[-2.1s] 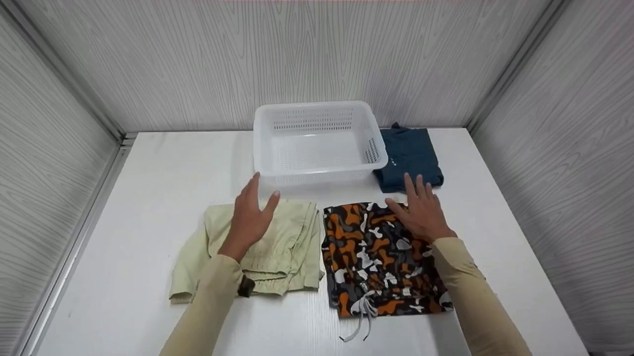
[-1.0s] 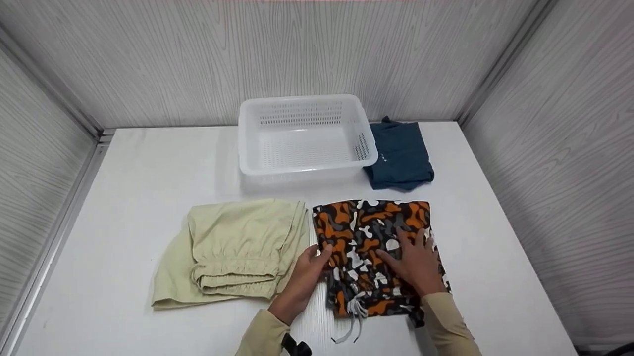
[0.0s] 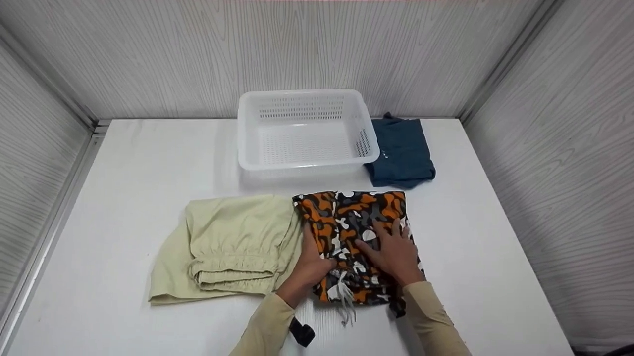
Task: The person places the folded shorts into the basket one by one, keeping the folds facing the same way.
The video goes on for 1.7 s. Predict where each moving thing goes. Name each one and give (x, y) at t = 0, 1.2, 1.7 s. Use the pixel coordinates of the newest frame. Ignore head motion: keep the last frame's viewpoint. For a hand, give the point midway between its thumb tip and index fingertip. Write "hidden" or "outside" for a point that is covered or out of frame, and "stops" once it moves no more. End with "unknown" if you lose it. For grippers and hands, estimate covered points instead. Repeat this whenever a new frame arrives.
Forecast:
orange camouflage shorts: (358, 245) (336, 248) (333, 244)
left hand: (317, 235) (299, 232) (293, 229)

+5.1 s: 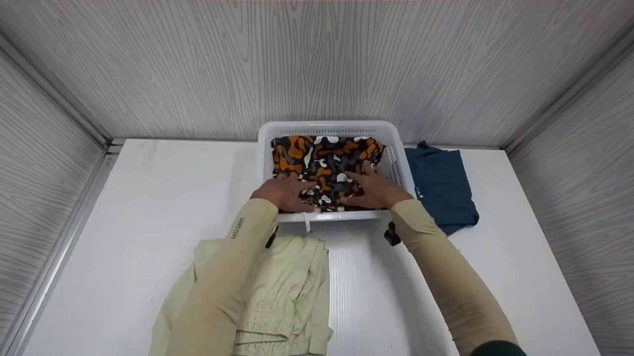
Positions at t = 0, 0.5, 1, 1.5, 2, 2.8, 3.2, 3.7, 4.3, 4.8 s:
pale khaki shorts: (260, 297) (260, 297) (260, 297) (260, 297) (260, 297) (292, 303) (316, 303) (327, 305) (331, 305) (334, 303)
left hand: (312, 190) (304, 188) (308, 192) (306, 186) (285, 268) (330, 296) (357, 298) (369, 298) (329, 285) (273, 279)
right hand: (340, 180) (342, 189) (343, 189) (358, 181) (377, 227) (377, 277) (376, 279) (366, 281) (378, 278) (378, 280)

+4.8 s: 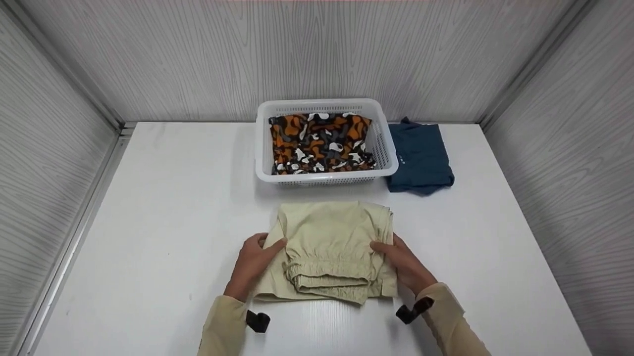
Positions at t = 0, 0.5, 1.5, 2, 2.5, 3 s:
pale khaki shorts: (329, 251) (336, 251) (340, 245) (346, 226) (348, 225) (348, 204)
left hand: (275, 232) (290, 234) (292, 239) (298, 214) (297, 211) (292, 195)
right hand: (367, 230) (364, 235) (371, 230) (381, 209) (383, 208) (384, 188)

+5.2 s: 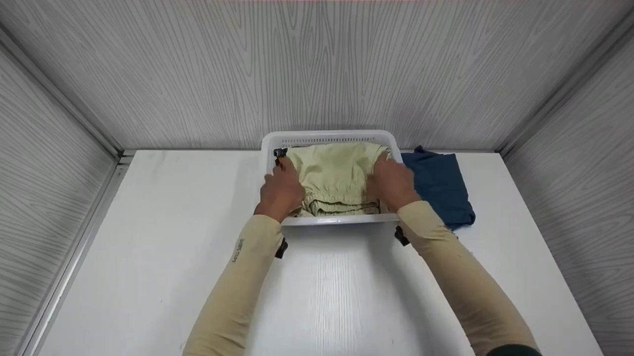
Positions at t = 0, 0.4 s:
left hand: (291, 165) (319, 180)
right hand: (366, 165) (339, 173)

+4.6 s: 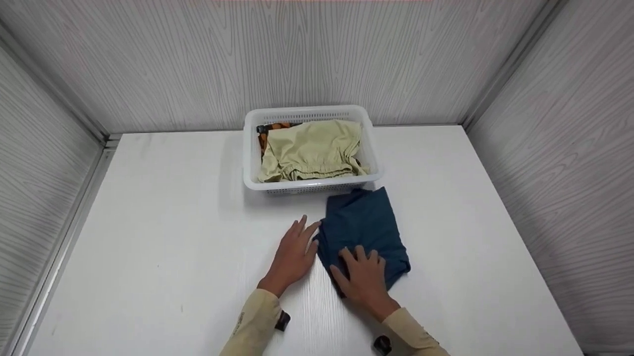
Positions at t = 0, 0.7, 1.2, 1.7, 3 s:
dark teal shorts: (364, 239) (322, 258) (313, 260) (315, 261) (324, 224)
left hand: (314, 227) (295, 217) (283, 227) (276, 243) (278, 219)
right hand: (333, 254) (318, 292) (326, 286) (348, 241) (351, 207)

